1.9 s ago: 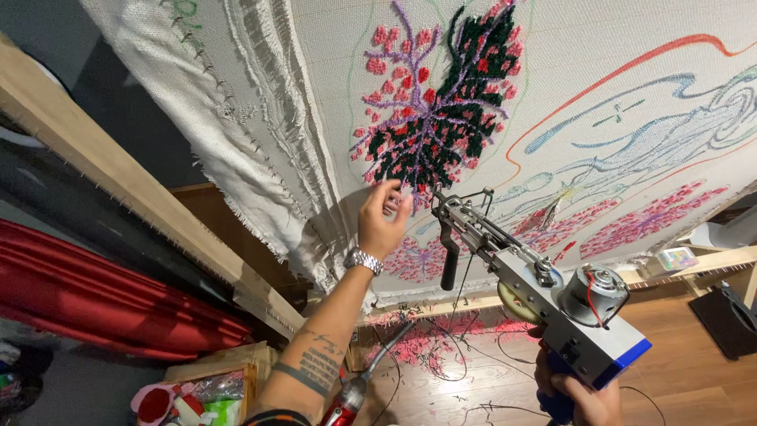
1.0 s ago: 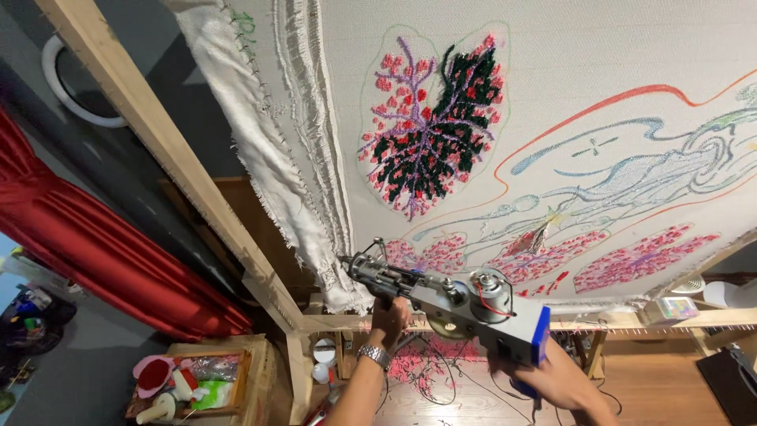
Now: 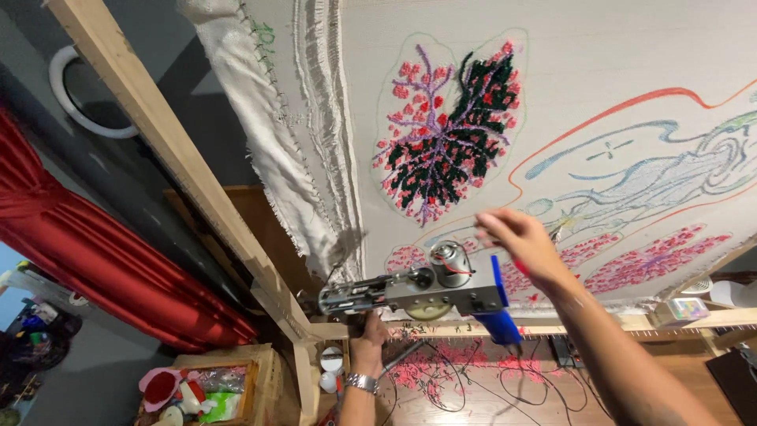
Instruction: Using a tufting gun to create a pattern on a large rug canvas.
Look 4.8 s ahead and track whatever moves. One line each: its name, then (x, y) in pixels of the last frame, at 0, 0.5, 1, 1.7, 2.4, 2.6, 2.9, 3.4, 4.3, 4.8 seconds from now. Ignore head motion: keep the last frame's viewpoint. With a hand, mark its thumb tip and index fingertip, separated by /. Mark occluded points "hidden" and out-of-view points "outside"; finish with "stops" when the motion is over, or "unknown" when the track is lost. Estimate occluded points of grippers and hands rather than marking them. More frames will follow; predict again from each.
silver and blue tufting gun: (420, 290) (409, 306) (405, 306) (401, 315) (406, 323) stops
left hand: (375, 312)/(379, 310) (363, 329)/(366, 332) (358, 326)/(358, 340) (352, 329)/(355, 346) (360, 338)/(365, 332) (359, 336)/(365, 332) (357, 340)/(360, 335) (355, 332)/(356, 332) (355, 335)/(360, 348) (353, 338)/(352, 327)
right hand: (487, 220)/(477, 218) (424, 166)/(428, 165) (429, 175)/(434, 174) (432, 174)/(438, 172) (434, 173)/(438, 173) (428, 166)/(431, 165) (434, 183)/(439, 182) (427, 180)/(433, 178) (428, 185)/(433, 189) (430, 183)/(434, 188)

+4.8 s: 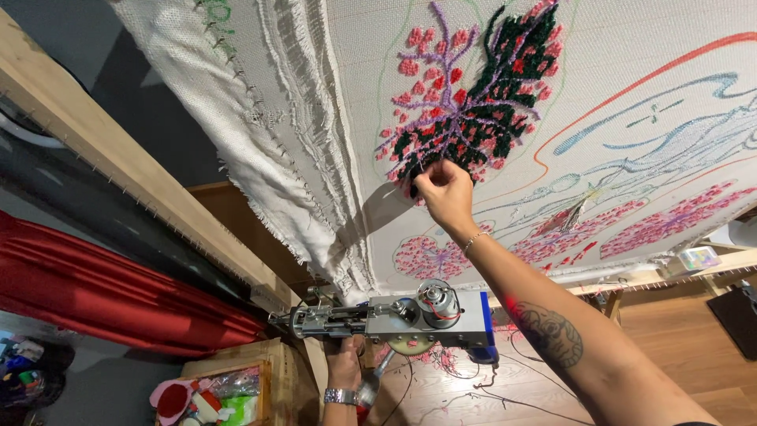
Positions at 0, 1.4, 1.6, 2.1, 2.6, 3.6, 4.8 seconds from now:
left hand: (349, 330)/(348, 320) (352, 332)/(354, 348) (353, 333)/(354, 347) (355, 332)/(355, 334) (352, 331)/(351, 329) (354, 335)/(364, 324) (353, 335)/(352, 321)
right hand: (422, 176)/(426, 180) (412, 192)/(418, 194) (414, 188)/(418, 191) (419, 180)/(422, 185) (429, 195)/(433, 209) (436, 165)/(441, 169) (434, 171)/(441, 174)

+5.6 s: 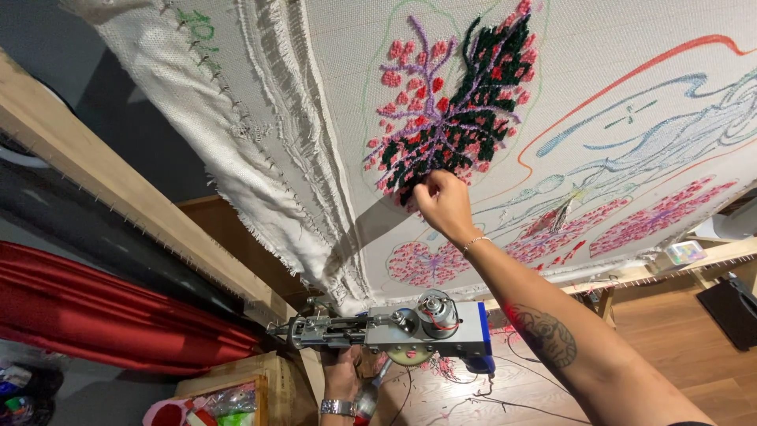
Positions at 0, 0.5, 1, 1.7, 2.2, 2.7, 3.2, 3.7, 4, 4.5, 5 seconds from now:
silver and blue tufting gun: (397, 328) (398, 328) (398, 327) (400, 328) (403, 330) (401, 331) (400, 329) (399, 330) (398, 330) (400, 324) (422, 289)
left hand: (352, 343)/(358, 333) (353, 342)/(365, 334) (351, 342)/(352, 339) (350, 341)/(357, 333) (348, 339)/(344, 324) (354, 343)/(353, 331) (353, 344)/(358, 337) (351, 340)/(351, 331) (352, 340)/(354, 331) (352, 332)/(353, 329) (371, 302)/(376, 311)
right hand: (423, 185)/(433, 193) (422, 178)/(427, 182) (418, 173)/(427, 178) (422, 182)/(432, 192) (421, 172)/(429, 176) (424, 176)/(433, 185) (430, 177)/(440, 184) (439, 147)/(444, 149) (447, 136)/(452, 137) (456, 193)/(455, 198) (530, 335)/(496, 295)

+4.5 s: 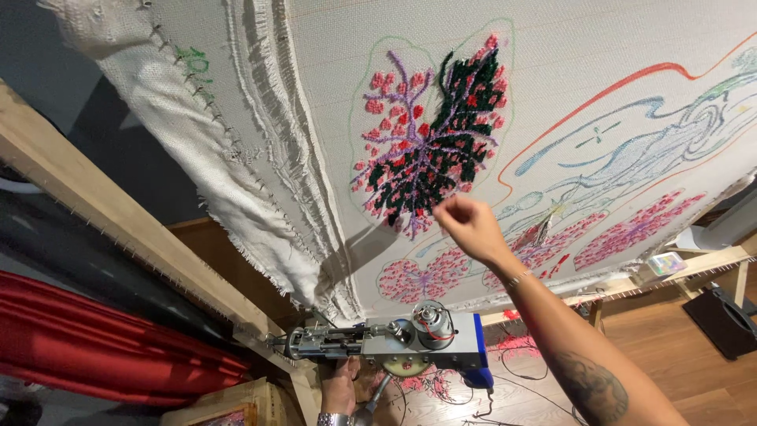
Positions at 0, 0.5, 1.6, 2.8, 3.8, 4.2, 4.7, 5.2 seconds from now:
silver and blue tufting gun: (393, 341) (412, 304) (537, 278) (556, 315) (507, 305) (487, 295) (479, 288) (475, 287)
left hand: (344, 350)/(345, 347) (362, 318)/(368, 327) (463, 270)/(449, 271) (470, 302)/(469, 302) (454, 285)/(447, 284) (447, 275)/(432, 275) (440, 266)/(434, 271) (441, 266)/(434, 269)
right hand: (438, 209)/(438, 213) (513, 343)/(480, 305) (578, 337)/(575, 325) (590, 373)/(595, 372) (530, 371)/(529, 360) (504, 360)/(509, 351) (492, 349)/(491, 331) (487, 347)/(491, 333)

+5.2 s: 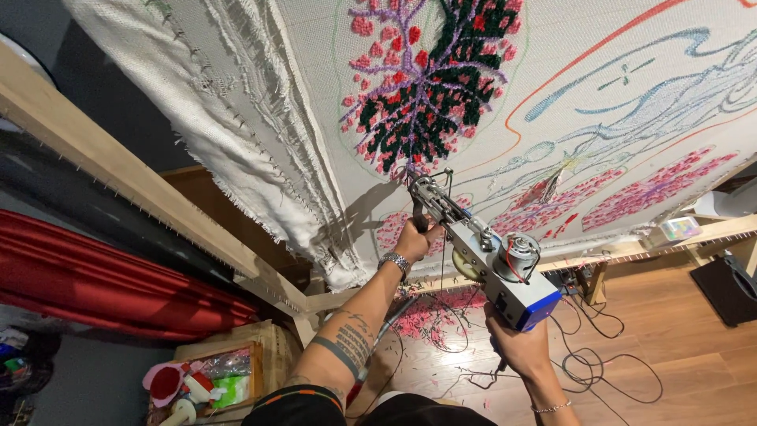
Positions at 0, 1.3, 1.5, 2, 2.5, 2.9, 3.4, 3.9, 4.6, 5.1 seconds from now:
silver and blue tufting gun: (478, 250) (441, 229) (442, 229) (450, 233) (467, 237) (514, 246) (507, 247) (491, 246) (454, 238) (459, 237)
left hand: (445, 227)/(437, 230) (414, 215)/(398, 203) (415, 212)/(400, 202) (403, 194)/(407, 195) (432, 213)/(417, 201) (461, 222)/(458, 228) (459, 227)/(454, 233) (451, 229)/(449, 229) (392, 196)/(395, 192) (422, 211)/(407, 204)
right hand: (485, 310)/(490, 297) (448, 288)/(454, 276) (448, 290)/(453, 276) (452, 291)/(460, 275) (474, 292)/(480, 277) (523, 313)/(526, 310) (520, 311)/(523, 306) (501, 305)/(506, 304) (450, 299)/(463, 284) (455, 298)/(461, 289)

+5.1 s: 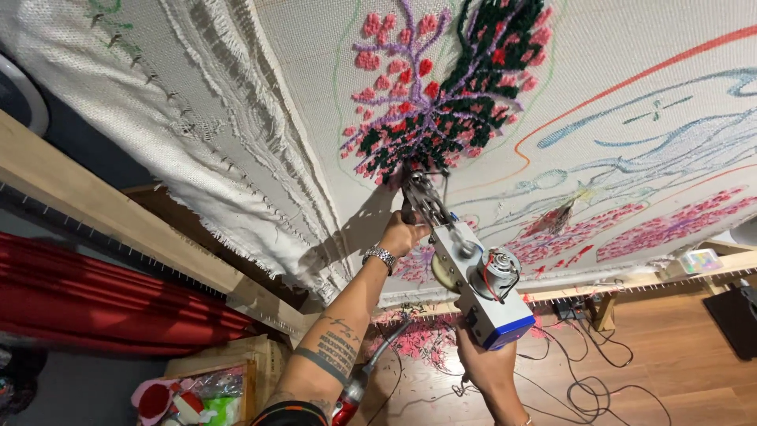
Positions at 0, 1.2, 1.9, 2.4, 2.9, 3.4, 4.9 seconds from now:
silver and blue tufting gun: (465, 256) (510, 273) (475, 257) (454, 243) (490, 261) (526, 269) (509, 277)
left hand: (428, 226)/(414, 217) (459, 246)/(452, 253) (443, 236)/(437, 235) (430, 211)/(432, 208) (443, 235)/(438, 231) (465, 236)/(460, 243) (444, 246)/(437, 233)
right hand: (458, 321)/(464, 312) (514, 344)/(518, 337) (486, 320)/(493, 314) (462, 313)/(469, 296) (506, 327)/(515, 314) (535, 340)/(539, 332) (523, 351)/(525, 344)

